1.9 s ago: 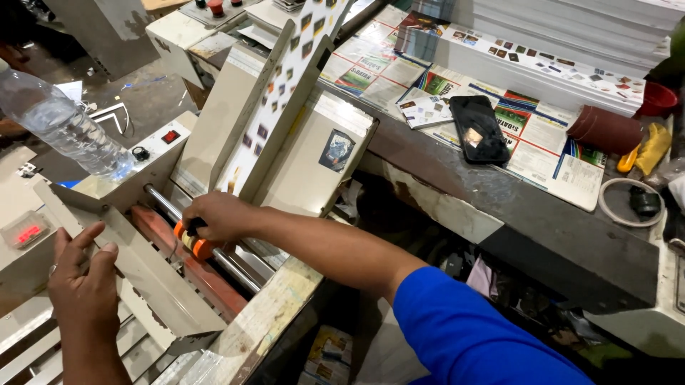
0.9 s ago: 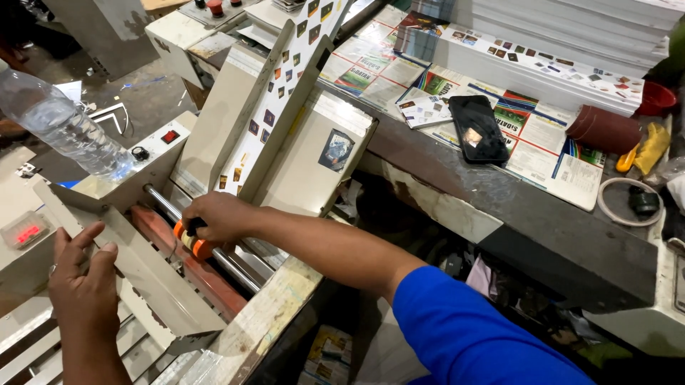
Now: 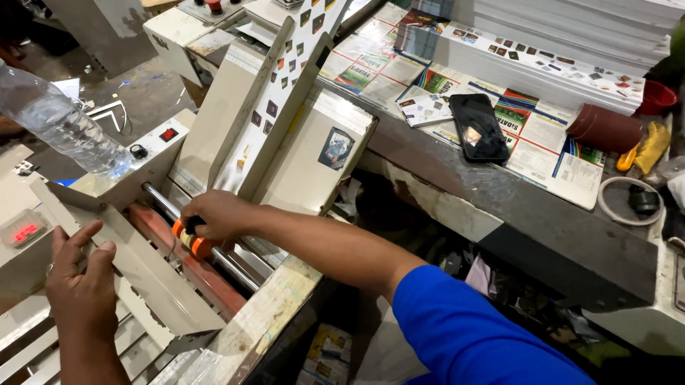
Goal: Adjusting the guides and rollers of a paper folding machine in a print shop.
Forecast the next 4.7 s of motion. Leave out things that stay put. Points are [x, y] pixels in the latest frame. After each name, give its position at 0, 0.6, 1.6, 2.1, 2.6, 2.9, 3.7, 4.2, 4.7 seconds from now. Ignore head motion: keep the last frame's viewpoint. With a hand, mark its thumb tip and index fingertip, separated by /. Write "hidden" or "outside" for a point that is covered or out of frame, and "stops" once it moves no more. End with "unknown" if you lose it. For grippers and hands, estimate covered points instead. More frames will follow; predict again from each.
small black pad: [193, 224] [190, 225] [162, 205] [134, 207] [134, 208] [137, 212] [170, 233] [188, 229] [189, 227]
left hand: [107, 246]/[99, 224] [110, 249]/[87, 227] [146, 217]/[137, 214] [101, 217]/[98, 220] [99, 222]/[97, 223] [103, 224]/[86, 227] [91, 210]/[85, 214] [66, 201]/[70, 209] [55, 228]/[60, 227]
right hand: [198, 231]/[188, 227] [194, 230]/[182, 227] [161, 218]/[150, 200] [148, 208]/[135, 198] [147, 215]/[135, 209] [157, 218]/[146, 211] [177, 239]/[157, 232] [191, 235]/[181, 226] [194, 235]/[184, 226]

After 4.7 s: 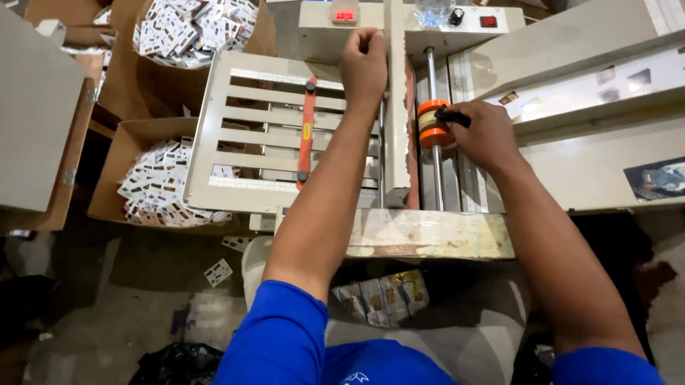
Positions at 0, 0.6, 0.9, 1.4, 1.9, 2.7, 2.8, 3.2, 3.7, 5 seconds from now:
small black pad: [452, 117] [461, 31] outside [390, 8] [414, 36] [466, 96] [458, 95] [462, 106] [461, 111] [454, 110]
beige hinged metal roller cover: [396, 107] [399, 101] [407, 109] [409, 111] [413, 119] [398, 94] [390, 92] [402, 107] stops
left hand: [381, 37]/[380, 39] [374, 65]/[375, 57] [375, 71]/[375, 63] [374, 74]/[374, 66] [386, 76]/[384, 68] [377, 43]/[376, 52] [374, 43]/[373, 48] [389, 44]/[389, 49] [391, 45]/[390, 49] [398, 55]/[403, 37]
right hand: [450, 125]/[448, 112] [458, 44]/[454, 27] outside [397, 16]/[389, 5] outside [465, 105]/[458, 85] [458, 105]/[453, 85] [461, 112]/[456, 98] [461, 118]/[455, 104] [462, 120]/[449, 109]

